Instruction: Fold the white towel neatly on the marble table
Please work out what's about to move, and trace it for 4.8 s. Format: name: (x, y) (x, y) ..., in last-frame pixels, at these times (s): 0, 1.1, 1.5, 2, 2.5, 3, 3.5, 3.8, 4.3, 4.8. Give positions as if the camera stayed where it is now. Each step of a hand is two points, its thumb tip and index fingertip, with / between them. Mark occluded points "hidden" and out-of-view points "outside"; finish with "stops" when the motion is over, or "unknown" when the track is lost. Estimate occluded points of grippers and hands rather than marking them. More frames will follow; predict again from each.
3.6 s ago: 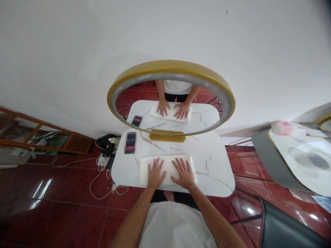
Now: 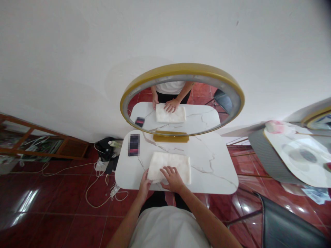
white towel: (169, 169) (170, 173) (170, 172) (169, 171) (169, 162) (170, 153) (170, 154) (170, 158) (175, 177) (173, 177)
left hand: (151, 179)/(149, 169) (156, 189)/(155, 194) (167, 172)/(169, 163) (163, 173)/(163, 161) (164, 164)/(164, 153) (165, 155)/(165, 144) (165, 155)/(166, 144) (166, 159)/(166, 149) (169, 178)/(169, 166) (172, 178)/(173, 166)
right hand: (162, 183)/(160, 169) (163, 191)/(156, 181) (169, 176)/(169, 164) (169, 180)/(173, 162) (172, 167)/(173, 154) (171, 159)/(173, 146) (171, 159)/(173, 145) (171, 164)/(174, 150) (177, 184)/(179, 168) (175, 184)/(176, 169)

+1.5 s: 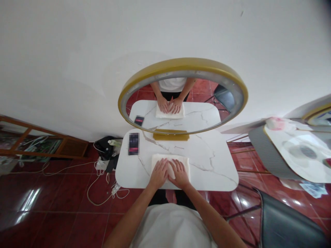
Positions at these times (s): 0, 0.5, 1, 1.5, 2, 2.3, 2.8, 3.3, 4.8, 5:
white towel: (170, 170) (170, 170) (169, 161) (170, 152) (170, 152) (171, 156) (176, 175) (174, 175) (137, 170) (142, 169)
left hand: (168, 171)/(170, 161) (164, 171)/(164, 159) (164, 163)/(164, 151) (166, 154)/(165, 143) (165, 153)/(166, 143) (166, 158)/(166, 147) (170, 177)/(170, 164) (173, 176)/(173, 164) (131, 170)/(133, 160) (137, 170)/(139, 160)
right hand: (170, 174)/(170, 162) (170, 178)/(174, 160) (172, 165)/(174, 153) (171, 157)/(174, 144) (171, 158)/(174, 144) (172, 162)/(174, 148) (178, 182)/(180, 166) (176, 182)/(177, 167) (135, 175)/(134, 163) (140, 174)/(139, 163)

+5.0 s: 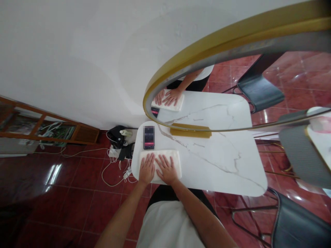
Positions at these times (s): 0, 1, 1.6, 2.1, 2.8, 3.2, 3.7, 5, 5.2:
white towel: (159, 165) (195, 158) (196, 150) (194, 151) (195, 151) (199, 161) (225, 181) (236, 143) (236, 139)
left hand: (153, 165)/(155, 156) (189, 157)/(191, 147) (189, 151)/(191, 140) (189, 151)/(191, 140) (188, 151)/(191, 140) (192, 161)/(194, 150) (216, 180)/(220, 168) (228, 143)/(230, 133) (229, 139)/(229, 129)
right hand: (157, 170)/(156, 159) (191, 162)/(194, 150) unknown

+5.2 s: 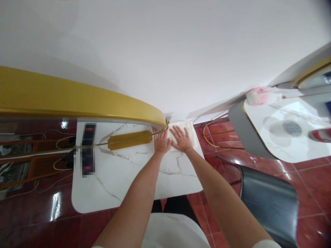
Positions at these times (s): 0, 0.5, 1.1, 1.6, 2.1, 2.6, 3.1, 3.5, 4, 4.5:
white towel: (175, 136) (179, 139) (176, 175) (133, 188) (131, 175) (130, 163) (130, 162) (130, 171) (133, 184) (134, 190)
left hand: (169, 139)/(168, 128) (173, 141)/(173, 130) (172, 175)/(173, 163) (128, 189)/(129, 177) (126, 177)/(126, 165) (126, 164)/(125, 153) (126, 164)/(125, 153) (126, 172)/(125, 161) (128, 186)/(127, 174) (129, 193)/(128, 181)
right hand: (171, 141)/(171, 129) (177, 143)/(176, 131) (176, 177)/(176, 165) (136, 190)/(131, 178) (132, 178)/(129, 166) (130, 166)/(127, 154) (131, 165)/(127, 154) unknown

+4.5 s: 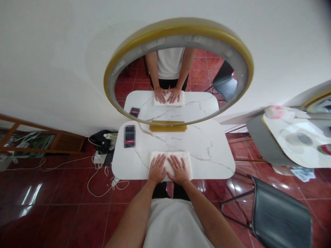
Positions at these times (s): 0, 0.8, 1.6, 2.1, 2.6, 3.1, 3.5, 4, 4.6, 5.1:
white towel: (170, 166) (171, 159) (170, 147) (170, 143) (169, 143) (169, 144) (169, 144) (170, 151) (171, 164) (170, 153)
left hand: (164, 168)/(166, 157) (164, 160)/(164, 148) (164, 149)/(163, 138) unknown
right hand: (169, 172)/(169, 159) (169, 162)/(175, 148) (169, 151)/(175, 137) (168, 146)/(174, 134) (168, 146)/(174, 134) (171, 146)/(181, 133) unknown

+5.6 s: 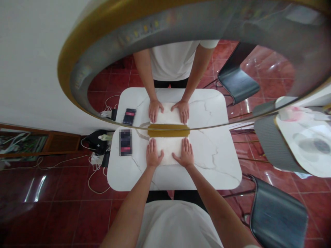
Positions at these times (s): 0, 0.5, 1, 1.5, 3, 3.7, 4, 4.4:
white towel: (170, 151) (170, 151) (170, 153) (169, 165) (132, 174) (154, 174) (177, 173) (204, 172)

